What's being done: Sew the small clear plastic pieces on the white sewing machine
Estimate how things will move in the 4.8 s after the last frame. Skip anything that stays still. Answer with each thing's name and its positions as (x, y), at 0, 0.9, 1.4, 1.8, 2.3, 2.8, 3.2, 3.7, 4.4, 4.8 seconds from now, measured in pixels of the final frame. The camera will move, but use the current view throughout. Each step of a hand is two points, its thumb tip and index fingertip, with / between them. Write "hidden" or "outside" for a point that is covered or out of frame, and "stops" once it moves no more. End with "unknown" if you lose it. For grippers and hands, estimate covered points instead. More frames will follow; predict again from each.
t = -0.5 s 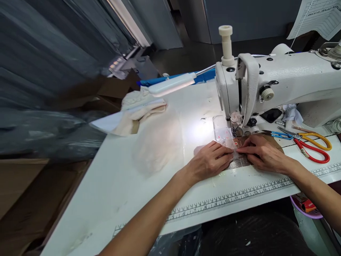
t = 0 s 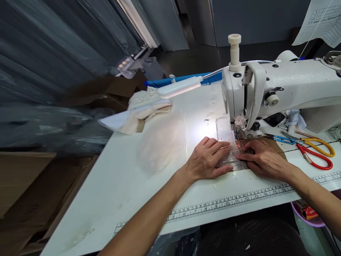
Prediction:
small clear plastic piece: (229, 151) (229, 144) (228, 140) (228, 140) (228, 140) (228, 140) (228, 138) (227, 134) (225, 131) (225, 128)
left hand: (234, 168)/(232, 150) (237, 155)/(234, 144) (234, 147)/(235, 137) (233, 147)/(235, 137) (233, 148)/(234, 139) (234, 160)/(235, 158) (233, 162)/(234, 158) (232, 162)/(234, 156) (231, 159)/(235, 149) (234, 156)/(235, 145)
right hand: (247, 159)/(235, 158) (247, 159)/(235, 158) (244, 153)/(233, 150) (244, 154)/(233, 150) (245, 153)/(233, 149) (245, 154)/(235, 149) (245, 154)/(235, 149) (244, 153)/(234, 148) (243, 151)/(234, 145) (243, 149)/(234, 143)

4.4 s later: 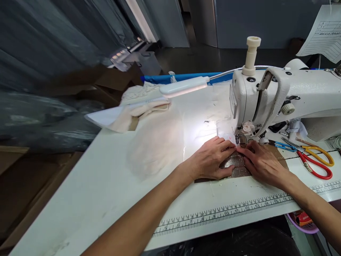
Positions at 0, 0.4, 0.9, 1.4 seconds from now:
small clear plastic piece: (227, 135) (227, 132) (225, 129) (225, 128)
left hand: (233, 165)/(236, 154) (235, 162)/(236, 150) (236, 159)/(235, 145) (235, 155)/(234, 141)
right hand: (244, 156)/(235, 150) (245, 155)/(235, 148) (252, 136)/(254, 148) (253, 149)/(247, 147)

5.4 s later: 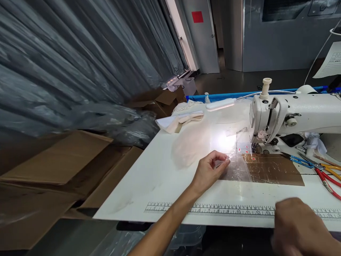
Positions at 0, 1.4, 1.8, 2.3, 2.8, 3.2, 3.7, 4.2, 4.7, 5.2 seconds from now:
small clear plastic piece: (235, 167) (237, 159) (244, 151) (245, 155) stops
left hand: (228, 161)/(225, 163) (240, 140)/(243, 143) (251, 166)/(252, 154) (250, 162)/(250, 164) (250, 164)/(249, 169) (251, 163)/(251, 164) stops
right hand: (269, 219)/(262, 220) (254, 158)/(255, 161) (256, 160)/(256, 160) (256, 166)/(250, 164) (256, 163)/(250, 160) (257, 163)/(249, 156) (259, 164)/(250, 159) (260, 162)/(251, 157) (261, 163)/(251, 160) (265, 165)/(253, 160)

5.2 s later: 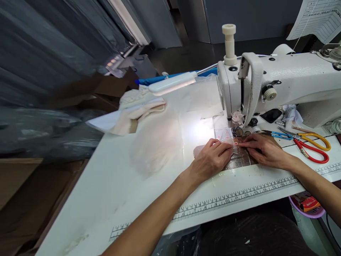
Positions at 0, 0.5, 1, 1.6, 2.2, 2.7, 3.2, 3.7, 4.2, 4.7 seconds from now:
small clear plastic piece: (226, 142) (226, 140) (225, 135) (224, 132) (224, 132) (224, 132) (223, 132) (225, 136) (224, 132) (224, 131)
left hand: (232, 150)/(233, 152) (230, 148)/(230, 147) (230, 147)/(232, 141) (232, 145)/(233, 136) (231, 145)/(234, 135) (231, 145)/(234, 135) (227, 142)/(230, 137) (229, 153)/(232, 154) (230, 155)/(232, 154) (230, 155)/(231, 150)
right hand: (248, 148)/(235, 146) (244, 154)/(233, 151) (244, 154)/(234, 152) (243, 151)/(233, 148) (243, 152)/(233, 147) (243, 151)/(233, 147) stops

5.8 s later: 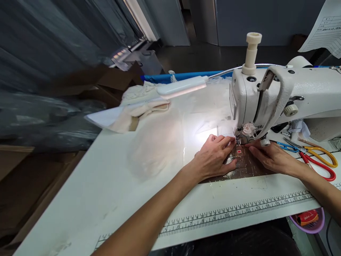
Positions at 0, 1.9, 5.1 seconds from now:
left hand: (236, 159)/(236, 146) (214, 158)/(223, 150) (218, 122)/(216, 119)
right hand: (250, 148)/(248, 153) (263, 120)/(263, 119) unknown

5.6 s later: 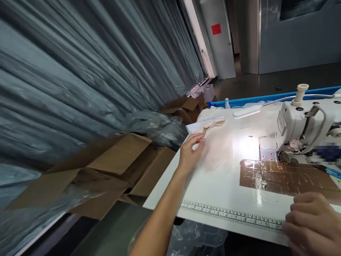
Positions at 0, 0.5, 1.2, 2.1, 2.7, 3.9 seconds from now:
small clear plastic piece: hidden hidden (224, 148) (249, 158) (255, 168) (258, 169)
left hand: (205, 140)/(207, 137) (220, 153)/(221, 150) (222, 153)/(221, 152) (254, 173)/(255, 175) (248, 157)/(252, 155) (231, 143)/(235, 143)

